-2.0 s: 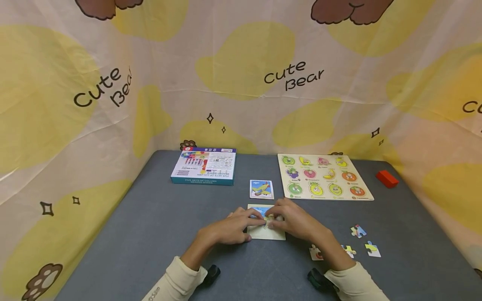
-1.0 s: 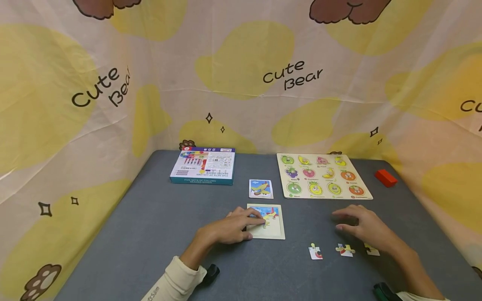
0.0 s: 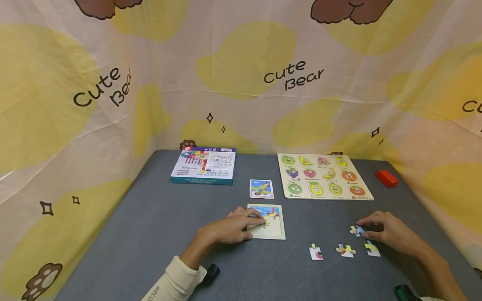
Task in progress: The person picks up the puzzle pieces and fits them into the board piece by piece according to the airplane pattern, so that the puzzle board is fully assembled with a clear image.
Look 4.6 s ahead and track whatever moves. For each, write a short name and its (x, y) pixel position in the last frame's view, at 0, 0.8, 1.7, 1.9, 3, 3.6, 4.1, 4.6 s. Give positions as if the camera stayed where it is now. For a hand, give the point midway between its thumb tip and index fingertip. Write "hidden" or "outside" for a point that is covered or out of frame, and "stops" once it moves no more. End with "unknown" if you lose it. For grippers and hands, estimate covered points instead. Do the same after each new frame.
blue puzzle piece with red and yellow tabs: (358, 230) (357, 229) (316, 220) (306, 220) (276, 220) stops
right hand: (358, 232) (357, 232) (316, 224) (306, 223) (276, 224) (274, 224) stops

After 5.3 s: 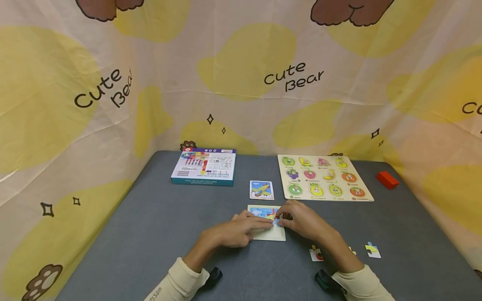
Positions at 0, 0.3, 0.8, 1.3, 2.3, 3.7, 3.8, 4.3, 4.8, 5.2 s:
white puzzle piece with red wheel and green tab: (316, 254) (316, 254) (316, 254) (316, 253) (315, 252) (274, 231) (271, 230) (259, 229) stops
right hand: (275, 221) (275, 221) (292, 237) (313, 254) (314, 258) (276, 234) (273, 233) (261, 231) (257, 230) (255, 232)

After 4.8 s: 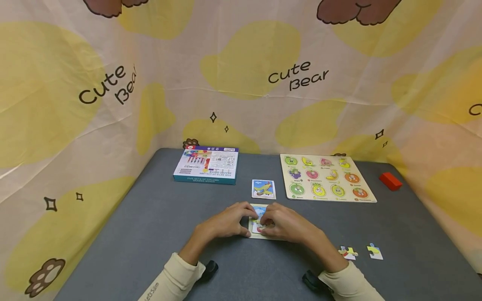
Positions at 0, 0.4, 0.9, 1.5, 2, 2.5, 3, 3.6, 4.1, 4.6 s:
right hand: (258, 230) (257, 231) (255, 232) (256, 231) (277, 228) (311, 237) (340, 250) (348, 258) (349, 258) (342, 252)

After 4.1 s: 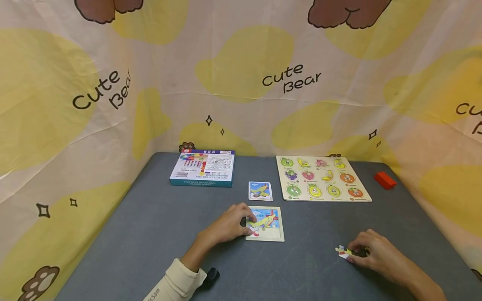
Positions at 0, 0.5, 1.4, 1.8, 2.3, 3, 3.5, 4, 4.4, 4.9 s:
yellow, red and white puzzle piece: (344, 253) (338, 246) (289, 231) (275, 232) (265, 230) stops
right hand: (345, 257) (339, 251) (290, 235) (275, 234) (267, 233) (265, 234) (264, 233) (263, 233) (261, 235) (264, 231)

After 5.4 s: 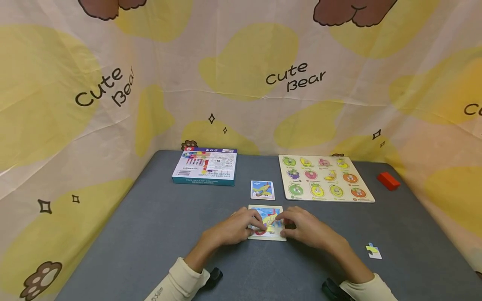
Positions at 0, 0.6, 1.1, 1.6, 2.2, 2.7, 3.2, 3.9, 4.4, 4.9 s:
yellow and white corner puzzle piece with blue tab: (374, 251) (374, 251) (374, 251) (373, 251) (372, 250) (372, 251) (372, 251) (358, 243) (328, 231) (303, 227)
right hand: (276, 228) (322, 233) (357, 241) (372, 251) (372, 254) (372, 255) (372, 256) (357, 247) (326, 235) (301, 231)

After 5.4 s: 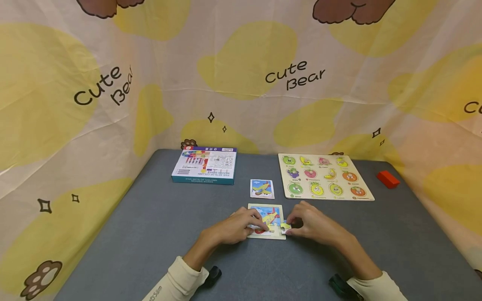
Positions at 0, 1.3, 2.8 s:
yellow and white corner puzzle piece with blue tab: (285, 228) (275, 229) (276, 231)
right hand: (284, 231) (274, 230) (272, 230)

